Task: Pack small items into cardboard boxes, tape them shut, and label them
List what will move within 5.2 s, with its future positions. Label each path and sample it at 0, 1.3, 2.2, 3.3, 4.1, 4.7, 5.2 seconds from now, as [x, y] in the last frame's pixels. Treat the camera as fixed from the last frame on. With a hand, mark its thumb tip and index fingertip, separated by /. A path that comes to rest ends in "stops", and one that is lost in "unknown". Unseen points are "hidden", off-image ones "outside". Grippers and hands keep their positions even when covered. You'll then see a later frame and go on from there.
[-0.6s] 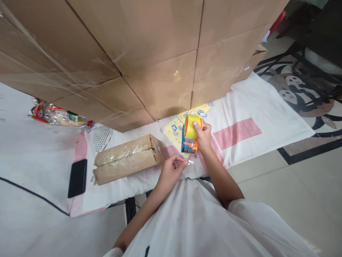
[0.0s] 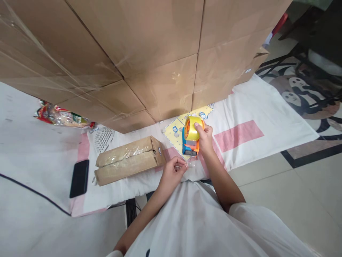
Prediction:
orange and blue tape dispenser with yellow roll: [192, 136] [194, 132] [192, 133] [185, 143] [186, 147] [187, 154] [212, 124]
strip of clear tape: hidden hidden hidden hidden [177, 177] [182, 184] [180, 176]
left hand: [189, 165]/[185, 167] [190, 165]/[185, 167] [190, 169]/[185, 171] [183, 163]/[184, 166] [181, 163]/[183, 169] [186, 168]/[188, 175] [178, 164]/[182, 168]
right hand: [195, 124]/[198, 133] [197, 121]/[196, 125] [194, 116]/[192, 124] [194, 129]/[184, 129] [195, 131]/[187, 137] [193, 135]/[183, 145] [213, 118]/[212, 114]

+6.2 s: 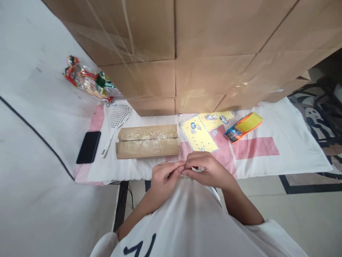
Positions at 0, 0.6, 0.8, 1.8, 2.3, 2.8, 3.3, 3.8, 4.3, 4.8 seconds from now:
strip of clear tape: [184, 173] [132, 151] [123, 148] [127, 142] [129, 144] [129, 138] [130, 138] hidden hidden hidden
left hand: [182, 167]/[187, 164] [119, 163]/[121, 149] [112, 162]/[125, 155] [124, 149]/[125, 161] [126, 149]/[124, 164] [141, 157]/[136, 143] [142, 157]/[136, 144] [143, 157]/[137, 145] [143, 160]/[138, 151] [179, 168]/[184, 170]
right hand: [181, 172]/[186, 176] [136, 142]/[142, 148] [120, 139]/[127, 144] [132, 135]/[138, 137] [131, 134]/[137, 129] [134, 140]/[125, 135] [138, 139]/[128, 135] [201, 110]/[198, 113] [225, 121]/[221, 121] [218, 116]/[218, 118]

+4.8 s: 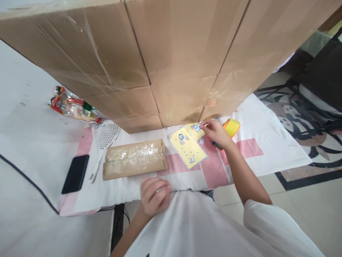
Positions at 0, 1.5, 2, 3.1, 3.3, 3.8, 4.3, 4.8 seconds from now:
small blue cartoon sticker: [202, 125] [195, 145] [199, 152] [211, 154] [212, 154] [177, 156] [167, 154] [166, 158]
left hand: [167, 184]/[171, 185] [193, 148]/[194, 150] [199, 148]/[199, 157] [197, 133]/[194, 133] [195, 132]/[194, 134] [117, 172]/[110, 167] [115, 163]/[104, 159] [115, 163]/[106, 158]
right hand: [200, 126]/[201, 128] [198, 145]/[195, 147] [205, 155]/[202, 157] [214, 153]/[213, 155] [215, 153]/[215, 155] [182, 154]/[182, 157] [167, 153]/[167, 153] [169, 166]/[163, 160]

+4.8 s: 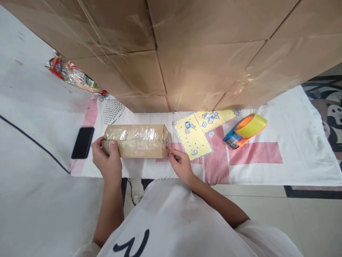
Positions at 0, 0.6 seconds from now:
right hand: [169, 155]/[164, 148] [168, 154]/[162, 141]

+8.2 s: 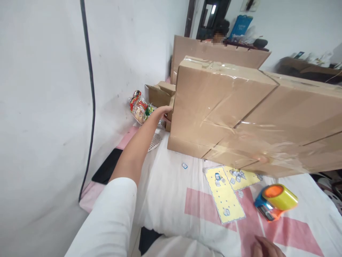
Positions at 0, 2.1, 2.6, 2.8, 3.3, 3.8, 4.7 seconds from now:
small brown cardboard box: hidden hidden hidden hidden [193, 202] [198, 199] [189, 195]
red and clear snack bag: [139, 109] [125, 90] [205, 218] [192, 201] [200, 188] stops

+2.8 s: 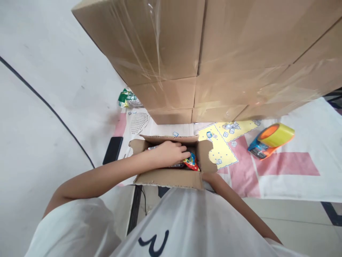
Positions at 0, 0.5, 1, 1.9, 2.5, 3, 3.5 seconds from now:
orange and blue tape dispenser with yellow roll: [271, 141] [271, 141] [271, 141] [271, 141] [259, 141] [250, 154] [247, 146]
small brown cardboard box: hidden [169, 160] [169, 156] [171, 156] [170, 150] [176, 150] [176, 150]
red and clear snack bag: [181, 160] [172, 148] stops
left hand: [184, 158]/[185, 158] [143, 194]/[133, 154] [149, 164]/[139, 158] [181, 172]/[176, 151] [178, 162]/[171, 139] [235, 175]/[231, 158] [245, 166]/[238, 166]

